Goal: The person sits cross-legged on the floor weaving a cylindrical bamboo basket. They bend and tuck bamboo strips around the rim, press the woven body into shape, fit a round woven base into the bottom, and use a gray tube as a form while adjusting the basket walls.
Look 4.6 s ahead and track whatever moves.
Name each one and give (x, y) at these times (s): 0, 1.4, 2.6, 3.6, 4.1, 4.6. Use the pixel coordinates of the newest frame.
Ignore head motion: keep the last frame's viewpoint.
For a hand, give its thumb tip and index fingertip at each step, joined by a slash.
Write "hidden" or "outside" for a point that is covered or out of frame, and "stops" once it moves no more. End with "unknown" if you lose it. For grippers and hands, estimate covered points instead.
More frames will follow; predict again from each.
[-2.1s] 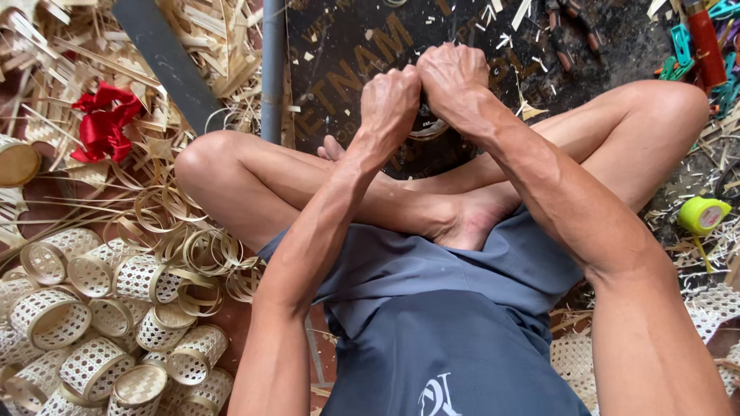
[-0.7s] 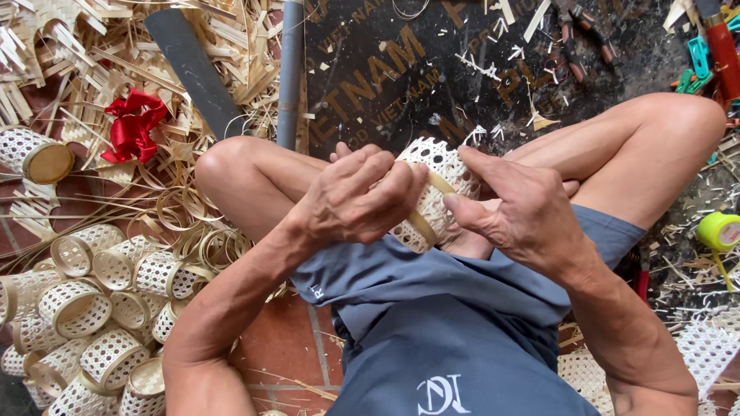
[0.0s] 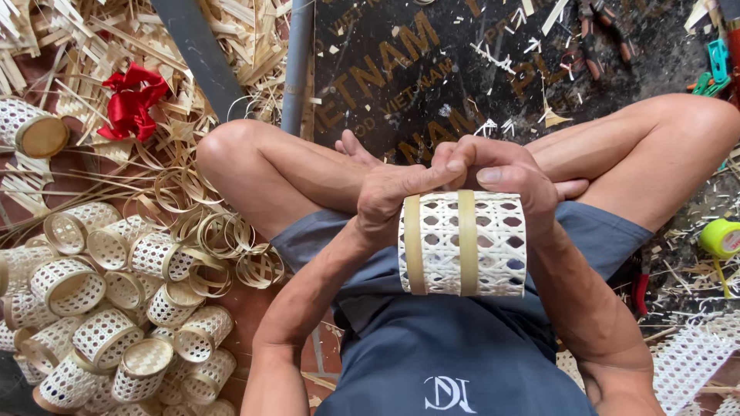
woven cylindrical bamboo basket: (462, 244) (416, 134) (427, 203) (440, 110) (435, 114) (432, 110)
left hand: (442, 177)/(448, 159) (387, 143)/(396, 132) (401, 216)/(421, 179) (409, 105)/(413, 99) (412, 103)/(394, 76) (406, 82)/(409, 75)
right hand: (496, 174)/(463, 181) (435, 186)/(469, 115) (453, 191)/(456, 172) (462, 104)/(468, 104) (443, 102)/(462, 75) (428, 81)/(440, 81)

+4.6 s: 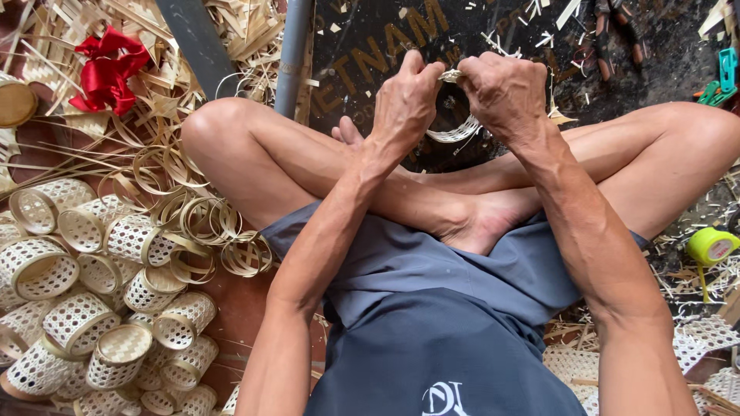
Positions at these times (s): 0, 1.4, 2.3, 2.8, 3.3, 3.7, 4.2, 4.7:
gray plastic tube: (293, 55) (293, 55) outside outside (410, 123) (413, 159) (510, 258) (535, 281)
long bamboo strip: hidden hidden outside outside (634, 162) (627, 224) (493, 168) (475, 247)
left hand: (435, 77)/(438, 69) (416, 121)/(406, 101) outside outside (406, 119)/(444, 115) (395, 130)/(442, 151) (485, 235)/(482, 209) (461, 225)/(503, 223)
right hand: (459, 77)/(471, 78) (498, 124)/(501, 118) outside outside (567, 133)/(544, 112) (733, 259)/(668, 223) (487, 161)/(480, 156) (621, 223)/(577, 216)

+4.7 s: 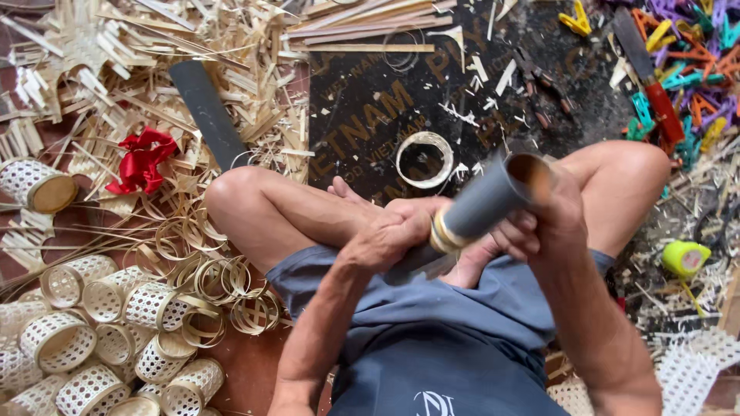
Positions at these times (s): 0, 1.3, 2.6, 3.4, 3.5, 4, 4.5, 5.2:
gray plastic tube: (468, 220) (472, 245) (299, 110) stops
long bamboo strip: (445, 232) (466, 245) (430, 110) (484, 160) (477, 168) (502, 234) (496, 273) (523, 273)
knife with red handle: (647, 79) (647, 79) (647, 79) (599, 157) (591, 170) (542, 250) (535, 279) (564, 296)
left hand: (429, 212)/(466, 217) (442, 233)/(469, 269) (400, 99)/(407, 81) (467, 171)/(475, 146) (467, 179)/(471, 152) (484, 241)/(498, 218) (476, 280)/(491, 256) (488, 253)/(485, 229)
right hand: (536, 195)/(510, 197) (468, 239)/(470, 207) (445, 127)/(445, 119) (659, 60)/(682, 37) (672, 72)/(695, 50) (585, 268)/(520, 220) (564, 311)/(517, 261) (590, 321)/(543, 255)

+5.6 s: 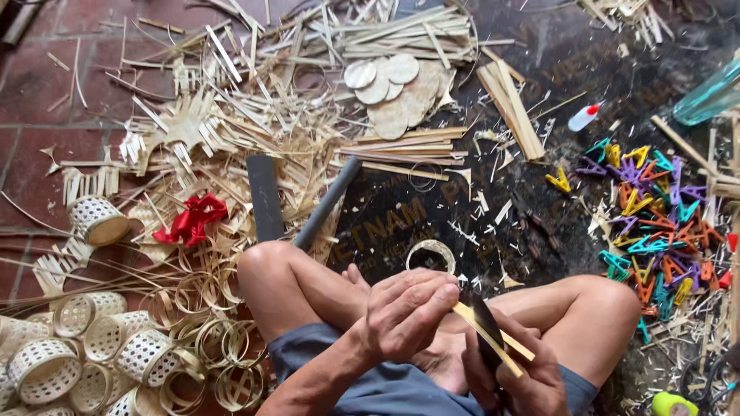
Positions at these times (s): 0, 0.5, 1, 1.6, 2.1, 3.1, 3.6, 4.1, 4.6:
long bamboo strip: (486, 333) (524, 340) (557, 345) (538, 277) (504, 271) (468, 263) (539, 276) (541, 290) (469, 252)
thin split bamboo strip: hidden (548, 327) (596, 325) (552, 241) (383, 188) (366, 203) stops
knife with red handle: (490, 341) (489, 331) (493, 325) (461, 320) (511, 280) (583, 222) stops
left hand: (447, 299)/(452, 288) (446, 287)/(446, 274) (451, 287)/(450, 272) (446, 246)/(445, 236) (388, 175)/(388, 176) (412, 273)/(418, 275) (434, 249)/(432, 250) (451, 247)/(467, 239) (388, 243)/(402, 237)
right hand: (505, 366)/(472, 301) (487, 331)/(453, 271) (499, 321)/(471, 285) (453, 269)/(438, 254) (515, 202)/(507, 182) (534, 248)/(526, 246) (617, 286)/(610, 284) (610, 286)/(602, 286) (542, 242)/(533, 239)

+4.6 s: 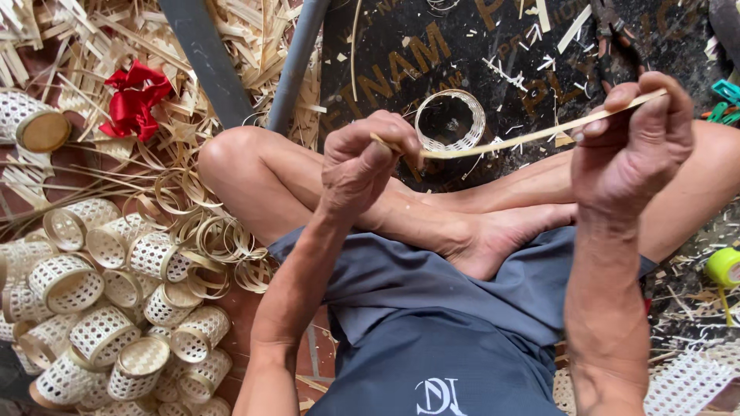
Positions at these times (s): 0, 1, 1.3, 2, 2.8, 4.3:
woven cylindrical bamboo basket: (450, 122) (459, 115) (457, 113) (454, 89) (451, 92) (441, 88)
long bamboo strip: (520, 140) (461, 86) (459, 83) (454, 64) (452, 64) (442, 60)
left hand: (373, 150)/(397, 135) (427, 165)/(434, 156) (445, 145)/(441, 137) (427, 136)/(424, 135) (423, 129)/(428, 119) (421, 127)/(423, 121)
right hand: (662, 99)/(644, 93) (476, 166)/(482, 163) (473, 164)/(479, 161) (481, 137)/(474, 126) (463, 160)/(455, 144) (458, 143)/(461, 133)

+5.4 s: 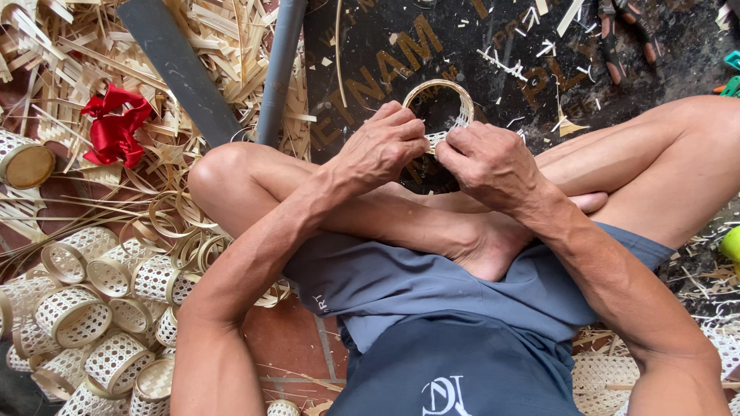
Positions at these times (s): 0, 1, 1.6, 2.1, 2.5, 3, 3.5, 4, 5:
woven cylindrical bamboo basket: (438, 118) (429, 105) (430, 75) (431, 91) (442, 197) (444, 244) (430, 240) (430, 240) (441, 264)
long bamboo strip: (438, 82) (427, 72) (427, 47) (429, 69) (443, 190) (444, 238) (430, 234) (429, 226) (440, 252)
left hand: (416, 157)/(422, 149) (410, 143)/(410, 141) (412, 125)/(420, 110) (404, 149)/(416, 128) (410, 258)/(424, 239) (422, 297)/(428, 282) (413, 285)/(414, 278) (409, 288)/(419, 279) (416, 311)/(425, 305)
right hand: (452, 159)/(449, 152) (442, 131)/(438, 129) (447, 115)/(447, 107) (459, 134)/(452, 120) (489, 249)/(476, 239) (494, 301)/(481, 287) (470, 283)/(469, 280) (481, 300)/(452, 269) (502, 328)/(482, 304)

